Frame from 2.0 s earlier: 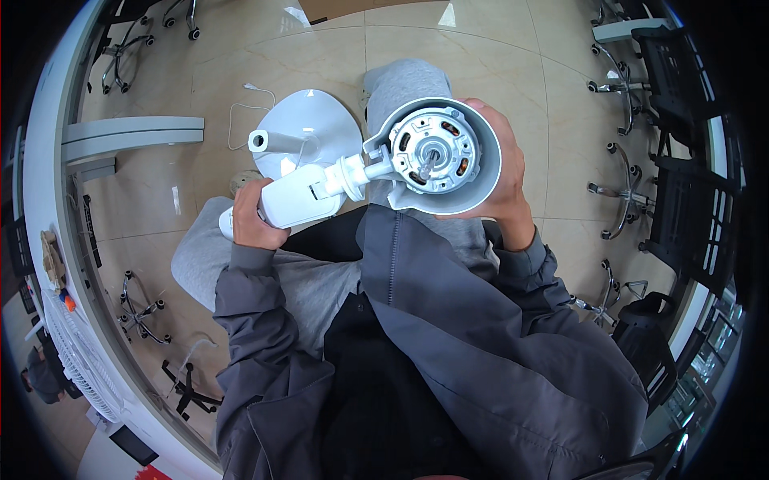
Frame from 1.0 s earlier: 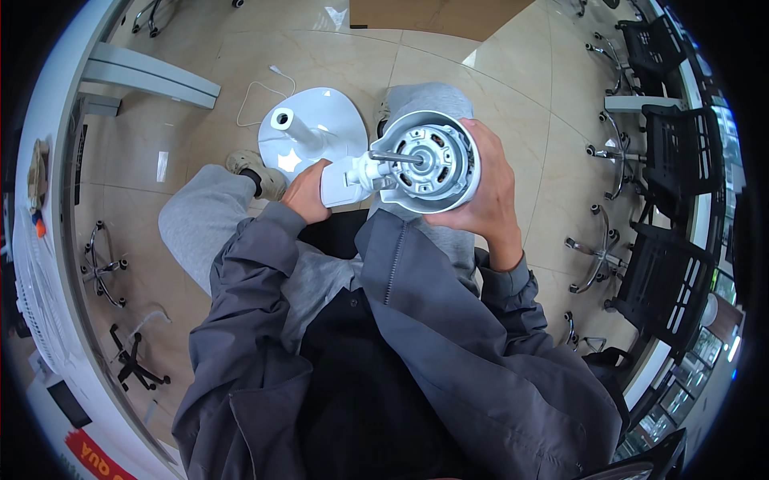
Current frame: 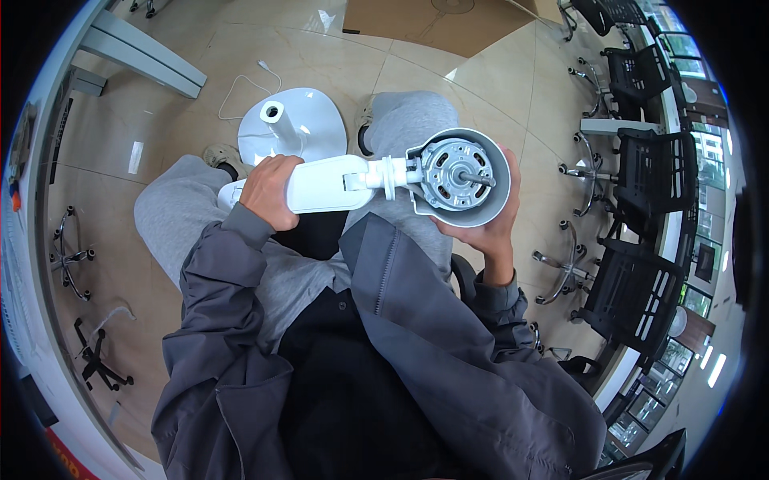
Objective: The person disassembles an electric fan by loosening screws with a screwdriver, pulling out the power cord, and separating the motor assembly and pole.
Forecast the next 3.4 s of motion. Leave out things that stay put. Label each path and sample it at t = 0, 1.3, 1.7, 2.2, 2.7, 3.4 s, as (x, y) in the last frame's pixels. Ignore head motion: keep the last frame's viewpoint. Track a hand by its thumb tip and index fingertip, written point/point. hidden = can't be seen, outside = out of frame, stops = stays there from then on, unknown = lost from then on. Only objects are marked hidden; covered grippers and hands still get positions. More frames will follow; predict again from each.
white fan motor assembly with control column: (367, 180) (359, 189) (362, 193) (363, 201) (361, 202) (357, 197)
right hand: (431, 215)/(499, 144) (426, 237)/(504, 150) (441, 232)/(488, 144) (434, 213)/(452, 149) (432, 211)/(455, 153) (426, 216)/(442, 143)

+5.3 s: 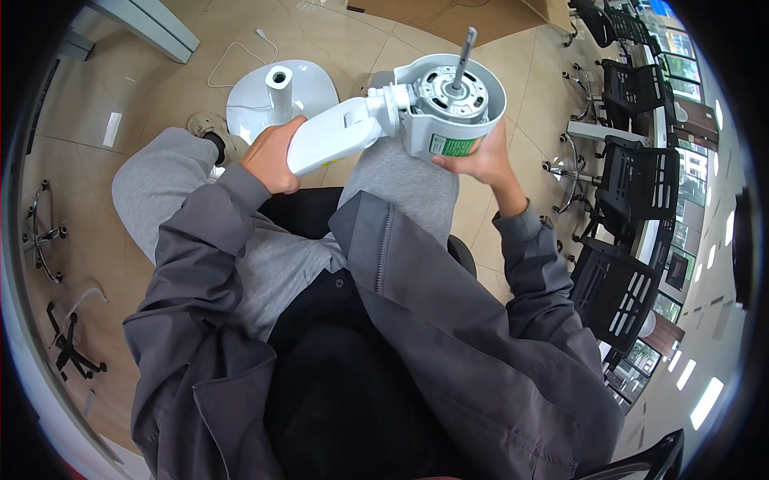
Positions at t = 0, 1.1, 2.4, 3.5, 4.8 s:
white fan motor assembly with control column: (367, 120) (369, 110) (383, 163) (379, 168) (409, 127)
left hand: (294, 179)/(307, 141) (291, 180)/(306, 136) (304, 161)/(310, 132) (310, 174)/(322, 138) (267, 153)/(246, 101)
right hand: (436, 158)/(462, 83) (482, 133)/(474, 130) (449, 200)/(474, 143) (491, 197)/(501, 184) (563, 157)/(548, 154)

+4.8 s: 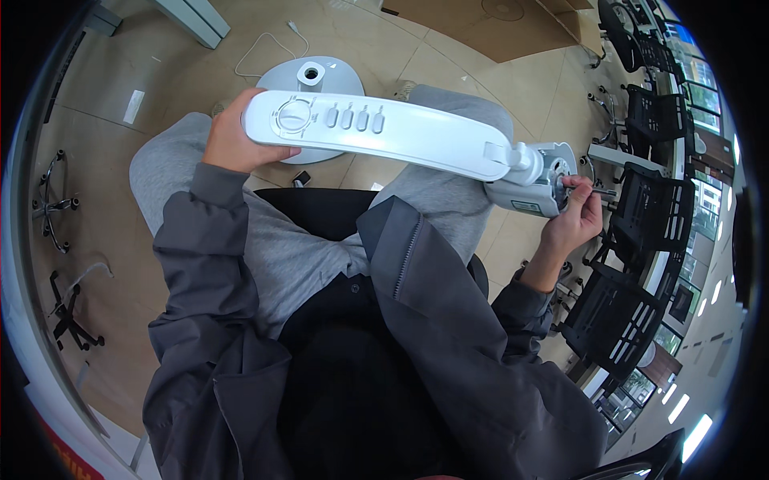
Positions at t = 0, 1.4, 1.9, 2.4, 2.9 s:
white fan motor assembly with control column: (439, 139) (446, 122) (436, 154) (435, 147) (432, 148)
left hand: (292, 150)/(274, 95) (255, 64)/(262, 40) (244, 60)/(252, 61) (249, 43)/(250, 47) (277, 83)/(285, 93)
right hand: (586, 183)/(571, 179) (558, 162)/(546, 167) (531, 180)/(519, 190) (524, 178)/(514, 187) (529, 198)/(519, 202)

